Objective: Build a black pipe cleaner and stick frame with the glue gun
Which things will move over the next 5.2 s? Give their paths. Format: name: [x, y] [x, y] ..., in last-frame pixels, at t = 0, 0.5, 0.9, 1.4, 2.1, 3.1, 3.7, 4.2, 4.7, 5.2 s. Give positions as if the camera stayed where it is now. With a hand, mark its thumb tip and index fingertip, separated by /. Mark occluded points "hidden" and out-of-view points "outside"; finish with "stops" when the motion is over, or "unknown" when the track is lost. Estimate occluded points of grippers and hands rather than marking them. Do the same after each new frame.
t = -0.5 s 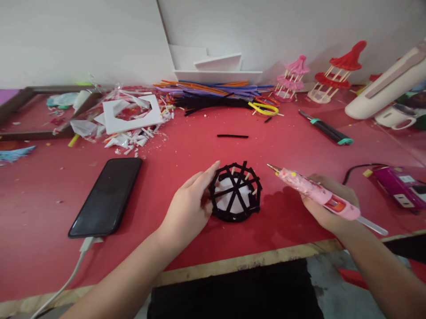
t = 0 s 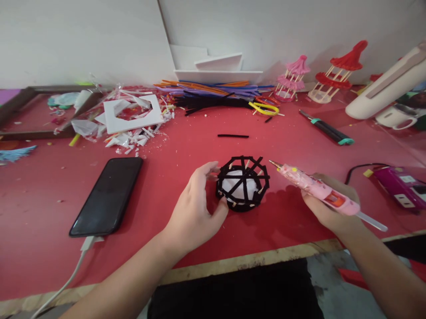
black pipe cleaner and stick frame: [242, 183] [221, 173] [222, 173] [220, 172] [220, 172] [220, 173] [220, 170] stops
pink hot glue gun: [317, 189] [315, 196] [313, 161] [305, 178] [290, 187] [291, 187] [289, 191] [295, 191] [303, 190] [294, 189]
left hand: [217, 197]/[216, 165] [191, 172]/[194, 155] [237, 199]/[192, 163] [209, 188]/[193, 148] [212, 188]/[196, 149] [211, 189]/[195, 149] [207, 193]/[201, 150] [229, 207]/[235, 174] [231, 207]/[236, 174] [235, 205]/[235, 175]
right hand: [305, 186]/[306, 193] [296, 194]/[292, 186] [299, 171]/[303, 175] [292, 178]/[290, 177] [285, 184]/[282, 182] [285, 184]/[287, 185] [285, 187]/[287, 187] [290, 185]/[289, 187] [291, 182]/[290, 185] [286, 184]/[284, 183]

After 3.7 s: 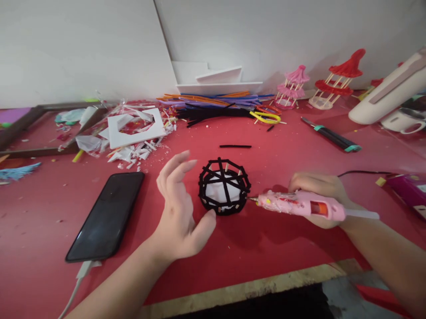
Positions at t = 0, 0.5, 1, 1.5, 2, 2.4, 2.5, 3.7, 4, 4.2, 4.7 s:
pink hot glue gun: [299, 205] [304, 205] [313, 205] [304, 202] [310, 202] [311, 203] [308, 205] [310, 197] stops
left hand: [211, 210]/[205, 167] [236, 224]/[241, 189] [237, 224]/[242, 189] [242, 223]/[241, 191] [243, 224]/[239, 191] [243, 224]/[239, 191] [243, 224]/[239, 192] [247, 231]/[226, 184] [250, 239]/[231, 189] [252, 241]/[230, 189] [258, 254]/[235, 189]
right hand: [294, 200]/[297, 201] [299, 199]/[298, 201] [301, 195]/[300, 199] [295, 198]/[292, 197] [300, 196]/[296, 193] [300, 197]/[295, 195] [300, 197]/[293, 194] [304, 198]/[298, 187] [304, 198]/[297, 188] [304, 198]/[297, 188] [304, 195]/[298, 186]

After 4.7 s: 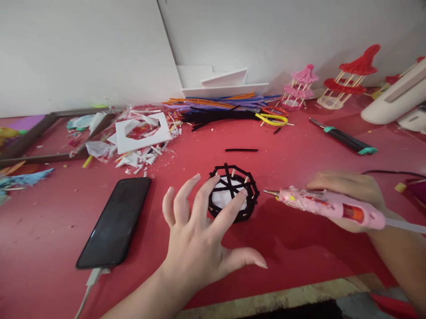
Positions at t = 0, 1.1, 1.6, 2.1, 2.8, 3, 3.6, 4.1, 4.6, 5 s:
black pipe cleaner and stick frame: [232, 192] [232, 192] [233, 192] [232, 193] [231, 194] [232, 193] [256, 207] [265, 215] stops
pink hot glue gun: [328, 206] [317, 180] [317, 180] [312, 178] [319, 175] stops
left hand: [269, 266]/[244, 196] [262, 252]/[235, 191] [262, 252]/[235, 191] [260, 251]/[235, 192] [258, 248]/[236, 191] [251, 236]/[217, 181] [252, 235]/[241, 206] [249, 229]/[247, 226] [246, 225]/[247, 228] [245, 225]/[247, 228]
right hand: [317, 202]/[311, 193] [265, 210]/[256, 201] [266, 208]/[262, 209] [295, 182]/[305, 171] [262, 210]/[256, 207] [261, 208]/[255, 207] [281, 198]/[268, 196] [268, 227]/[249, 215] [268, 229]/[248, 216] [268, 231]/[246, 215]

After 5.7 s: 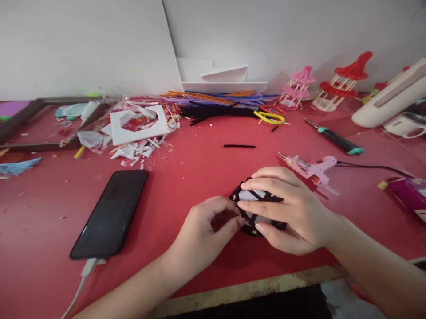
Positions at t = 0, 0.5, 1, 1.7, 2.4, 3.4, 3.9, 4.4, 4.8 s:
black pipe cleaner and stick frame: [260, 206] [259, 205] [244, 189] [265, 208] [256, 200] stops
pink hot glue gun: [311, 169] [311, 169] [311, 165] [335, 185] [328, 188] [317, 188] stops
left hand: [242, 218]/[244, 221] [234, 213]/[234, 218] [237, 212]/[214, 207] [239, 217]/[226, 176] [235, 217]/[222, 185] [226, 210]/[224, 179] stops
right hand: [261, 223]/[243, 209] [325, 161]/[318, 133] [313, 168]/[307, 158] [306, 181]/[301, 176] [303, 188]/[295, 179] [304, 190]/[301, 192] [303, 188]/[306, 193] [303, 188]/[309, 195] [303, 187]/[312, 195]

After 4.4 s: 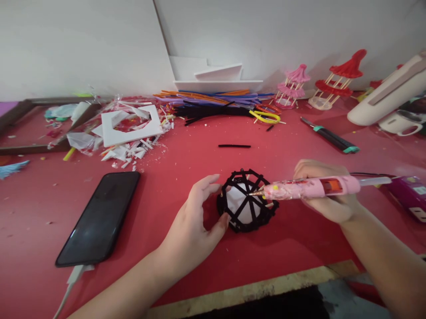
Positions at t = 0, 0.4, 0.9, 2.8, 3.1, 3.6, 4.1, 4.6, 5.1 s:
black pipe cleaner and stick frame: [247, 200] [247, 200] [247, 199] [223, 185] stops
pink hot glue gun: [309, 189] [307, 189] [325, 182] hidden [296, 170] [289, 171] stops
left hand: [219, 212]/[217, 180] [219, 211]/[216, 179] [219, 212]/[215, 180] [210, 200]/[195, 169] [206, 195]/[193, 168] stops
right hand: [298, 189]/[304, 195] [298, 188]/[307, 196] [308, 182]/[307, 182] unknown

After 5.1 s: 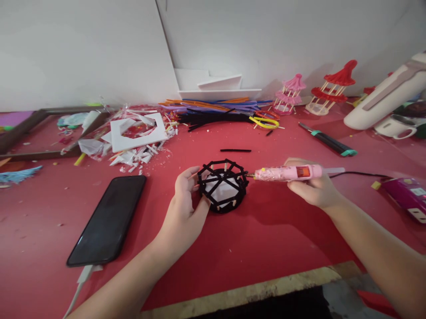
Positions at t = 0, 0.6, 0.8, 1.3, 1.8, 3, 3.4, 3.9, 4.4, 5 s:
black pipe cleaner and stick frame: [223, 185] [230, 193] [234, 197] stops
pink hot glue gun: [286, 174] [277, 172] stops
left hand: [209, 195]/[199, 171] [213, 202]/[206, 175] [214, 206]/[212, 178] [214, 205]/[212, 178] [215, 205]/[212, 178] [225, 224]/[234, 194] [214, 212]/[215, 191] [215, 195]/[209, 197] [233, 153]/[237, 164] [233, 190]/[219, 164]
right hand: [289, 181]/[303, 183] [291, 173]/[281, 164] [271, 192]/[267, 191] [269, 190]/[263, 194] [267, 190]/[263, 194] [269, 191]/[263, 194] [270, 190]/[263, 193] [271, 190]/[266, 192] [278, 182]/[275, 183] [238, 173]/[232, 168]

